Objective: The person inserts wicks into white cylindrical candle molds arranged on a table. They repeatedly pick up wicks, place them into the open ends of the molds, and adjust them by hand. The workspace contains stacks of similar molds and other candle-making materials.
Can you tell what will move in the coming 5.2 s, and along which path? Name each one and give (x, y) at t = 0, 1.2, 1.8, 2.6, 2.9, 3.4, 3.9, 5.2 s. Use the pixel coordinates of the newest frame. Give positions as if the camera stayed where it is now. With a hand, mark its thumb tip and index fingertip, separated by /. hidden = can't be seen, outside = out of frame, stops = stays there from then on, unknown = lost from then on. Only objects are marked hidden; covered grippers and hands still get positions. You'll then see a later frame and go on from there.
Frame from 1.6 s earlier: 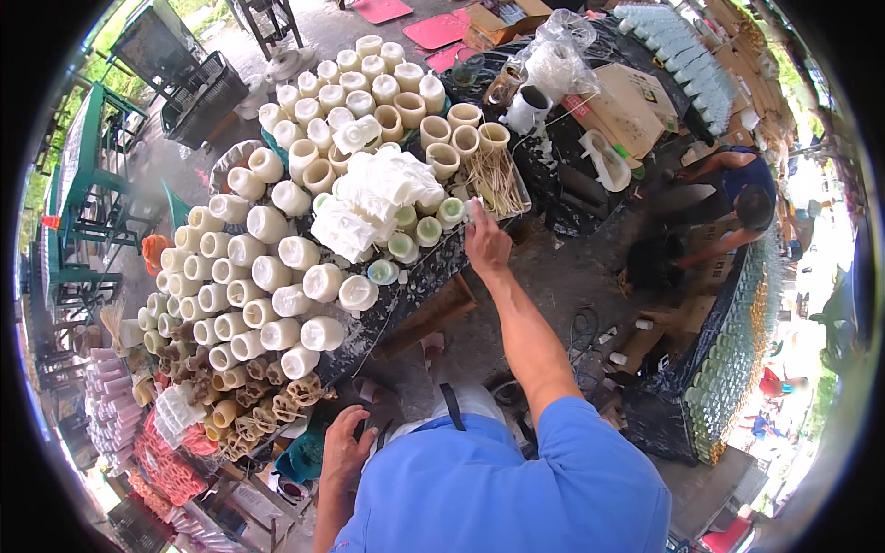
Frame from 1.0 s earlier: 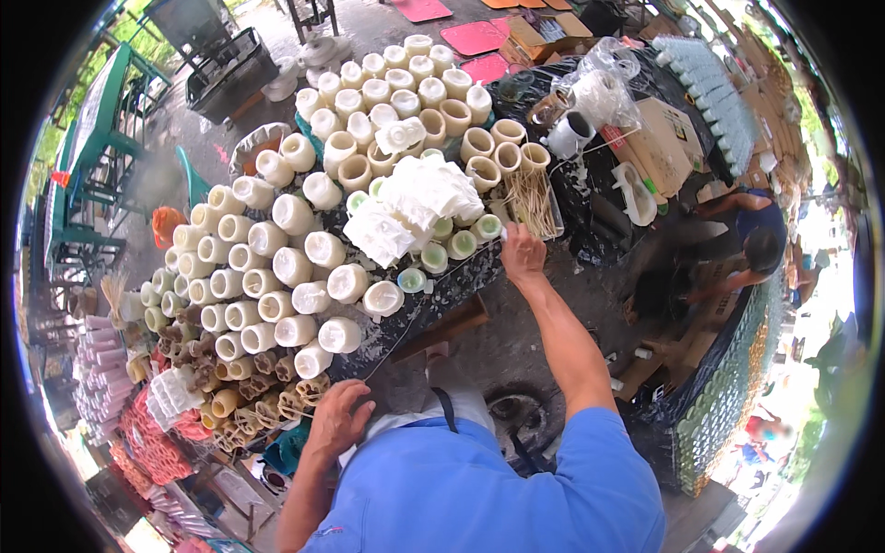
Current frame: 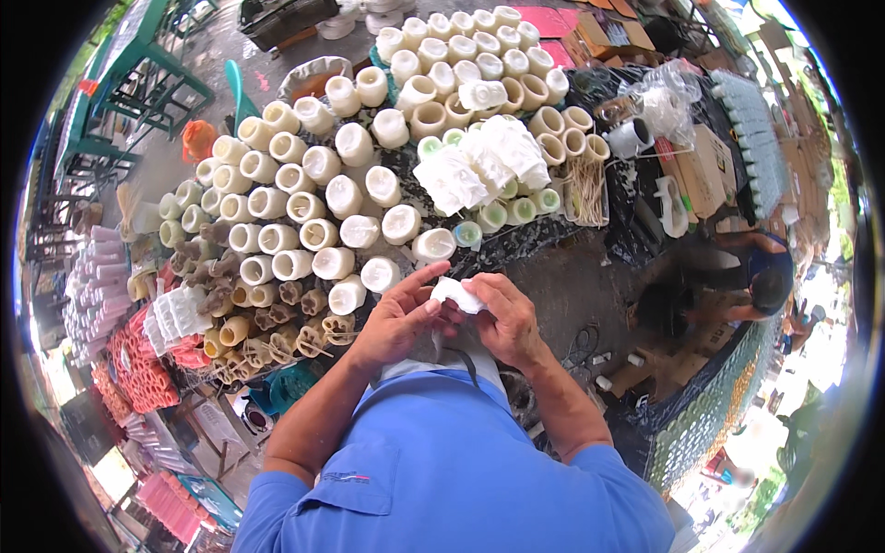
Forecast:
white wax piece: (456, 294) (441, 315) (436, 334) (427, 307) (426, 317) (431, 313) (433, 314) (360, 291)
left hand: (444, 316)/(449, 270) (436, 308)/(440, 308) (434, 307)/(440, 324) (418, 296)/(420, 302) (421, 311)/(420, 284) (427, 328)/(422, 300) (429, 329)/(418, 300) (350, 306)/(350, 283)
right hand: (464, 310)/(465, 280) (440, 303)/(438, 305) (443, 293)/(440, 316) (429, 315)/(426, 305) (416, 339)/(427, 289) (431, 326)/(435, 295) (434, 326)/(435, 300) (369, 306)/(362, 277)

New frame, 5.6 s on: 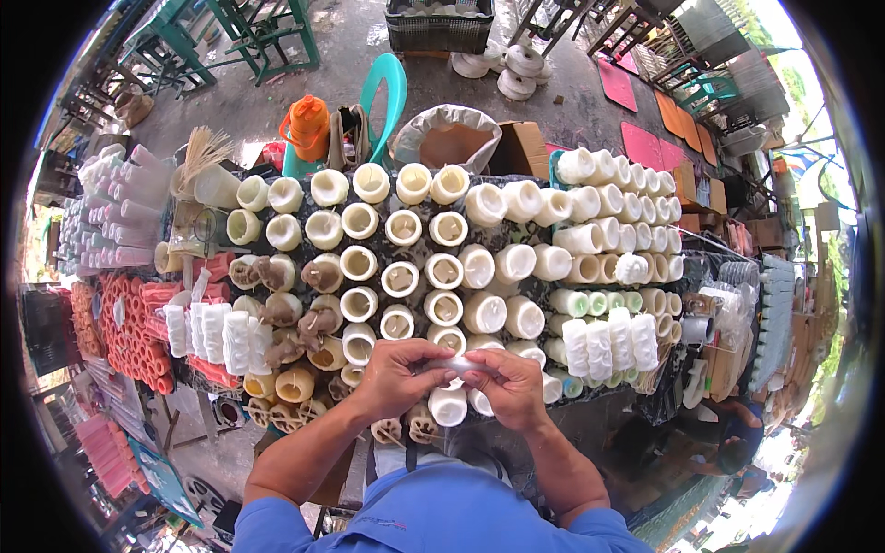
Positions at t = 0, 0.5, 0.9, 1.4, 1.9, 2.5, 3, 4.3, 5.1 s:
white wax piece: (455, 365) (433, 274) (428, 266) (418, 273) (426, 256) (407, 264) (422, 278) (424, 254) (430, 257)
left hand: (448, 376)/(450, 356) (426, 289)/(429, 266) (419, 277)/(420, 242) (412, 281)/(413, 261) (423, 261)/(424, 238) (413, 274)/(416, 270) (421, 286)/(424, 269) (409, 242)/(412, 242) (419, 263)/(424, 250)
right hand: (464, 377)/(466, 356) (442, 287)/(443, 264) (429, 280)/(433, 256) (424, 286)/(425, 263) (446, 261)/(444, 245) (467, 260)/(466, 258) (430, 284)/(430, 265) (424, 261)/(426, 258) (428, 259)/(428, 250)

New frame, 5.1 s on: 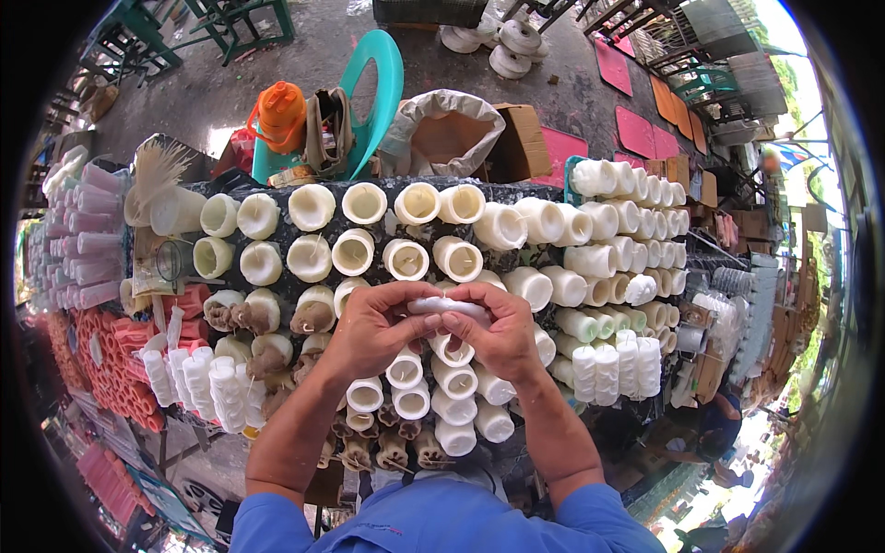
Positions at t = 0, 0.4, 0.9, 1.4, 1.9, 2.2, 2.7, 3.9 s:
white wax piece: (445, 307) (500, 286) (471, 197) (429, 192) hidden hidden hidden (417, 235)
left hand: (433, 315)/(437, 296) (382, 270)/(385, 259) (419, 199)/(417, 191) (409, 211)/(407, 210) (413, 223)/(414, 215) (414, 216)/(410, 209) (409, 212)/(407, 204) (356, 196)/(361, 190)
right hand: (446, 313)/(442, 297) (476, 285)/(470, 274) (467, 202)/(465, 190) (436, 194)/(434, 182) (430, 205)/(423, 200) (436, 200)/(427, 195) (439, 211)/(438, 204) (411, 239)/(408, 234)

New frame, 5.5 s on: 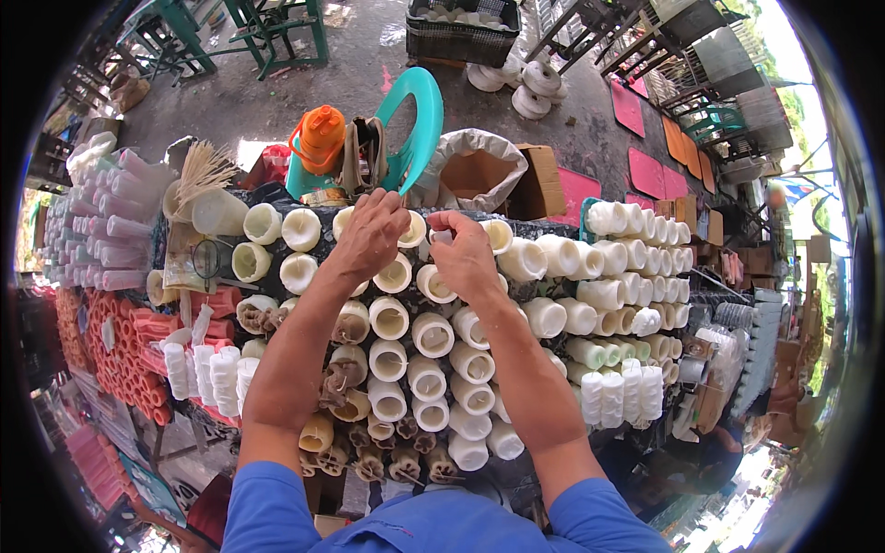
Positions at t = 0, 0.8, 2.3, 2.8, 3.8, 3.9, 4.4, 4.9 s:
white wax strip: hidden hidden hidden hidden (613, 382) (614, 383) (624, 407) (605, 434)
left hand: (401, 228)/(398, 226) (409, 220)/(409, 217) (478, 492)/(477, 485) (474, 511)/(474, 502) (458, 520)/(454, 509) (463, 520)/(459, 508) (573, 486)/(575, 469) (599, 444)/(592, 438)
right hand: (427, 240)/(433, 219) (415, 246)/(414, 227) (489, 473)/(492, 470) (641, 442)/(642, 440) (607, 387)/(615, 381) (607, 388)/(613, 384) (629, 410)/(627, 403) (605, 442)/(609, 422)

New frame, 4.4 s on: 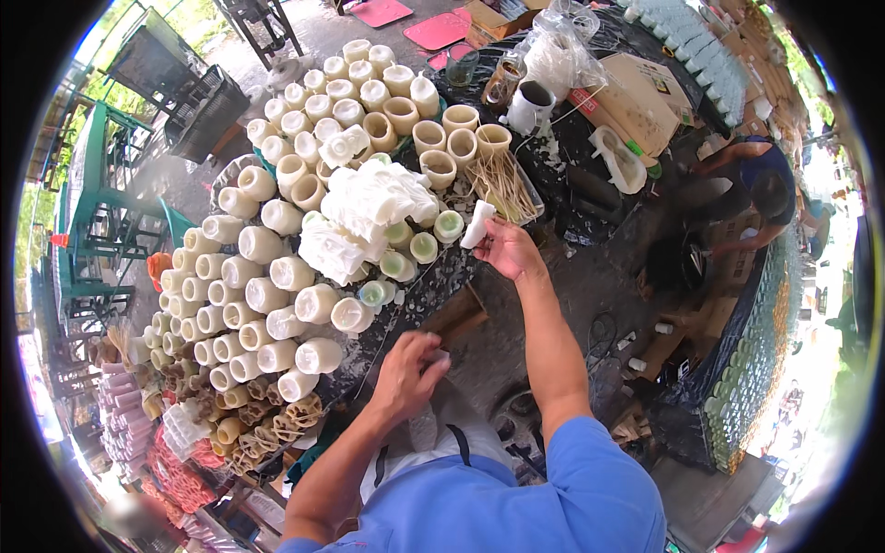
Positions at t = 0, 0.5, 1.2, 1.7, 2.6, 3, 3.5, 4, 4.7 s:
white wax strip: (477, 224) (465, 272) (266, 380) (175, 350) (172, 273) (167, 268) (175, 273) (172, 285) (183, 284)
left hand: (444, 364)/(434, 341) (460, 290)/(451, 288) (264, 391)/(262, 376) (180, 357)/(180, 345) (167, 280)/(167, 268) (167, 283)/(167, 270) (174, 281)/(174, 280) stops
right hand: (487, 221)/(479, 217) (468, 281)/(469, 254) (276, 384)/(266, 372) (176, 357)/(169, 345) (172, 277)/(168, 266) (164, 274)/(169, 264) (174, 278)/(179, 270) (177, 290)/(172, 281) (184, 290)/(186, 281)

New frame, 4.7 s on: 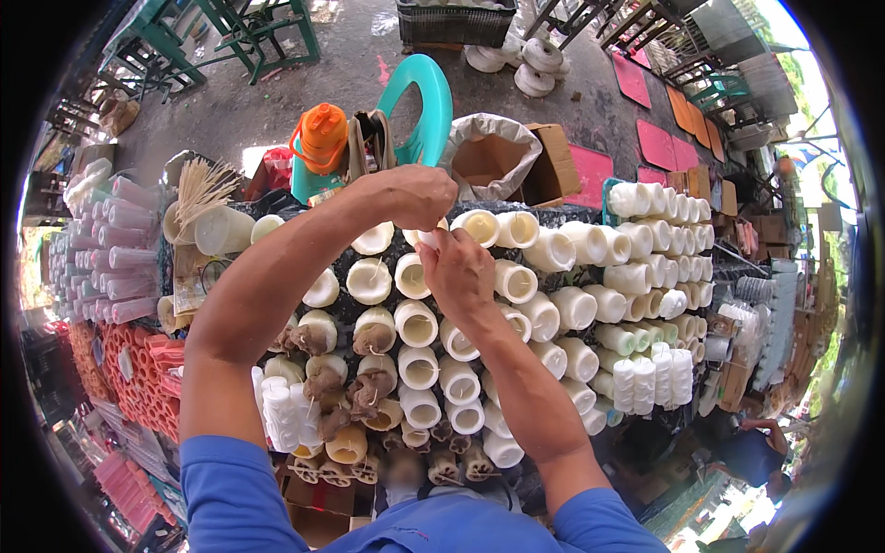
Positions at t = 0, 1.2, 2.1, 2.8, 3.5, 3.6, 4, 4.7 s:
white wax strip: (426, 239) (480, 214) (440, 226) hidden hidden hidden hidden hidden
cardboard box of wax pieces: hidden hidden hidden hidden hidden (555, 423) (519, 391) (492, 365)
left hand: (420, 219)/(419, 217) (431, 214)/(436, 206) (412, 243)/(413, 239) (411, 206)/(409, 197) (511, 527)/(516, 509) (512, 523)/(511, 509) (469, 451)/(471, 441) (476, 375)/(464, 366)
right hand: (423, 249)/(434, 240) (472, 221)/(478, 206) (439, 231)/(445, 211) (494, 318)/(501, 298) (577, 457)/(587, 450) (535, 451)/(537, 447) (488, 416)/(488, 414) (496, 355)/(504, 359)

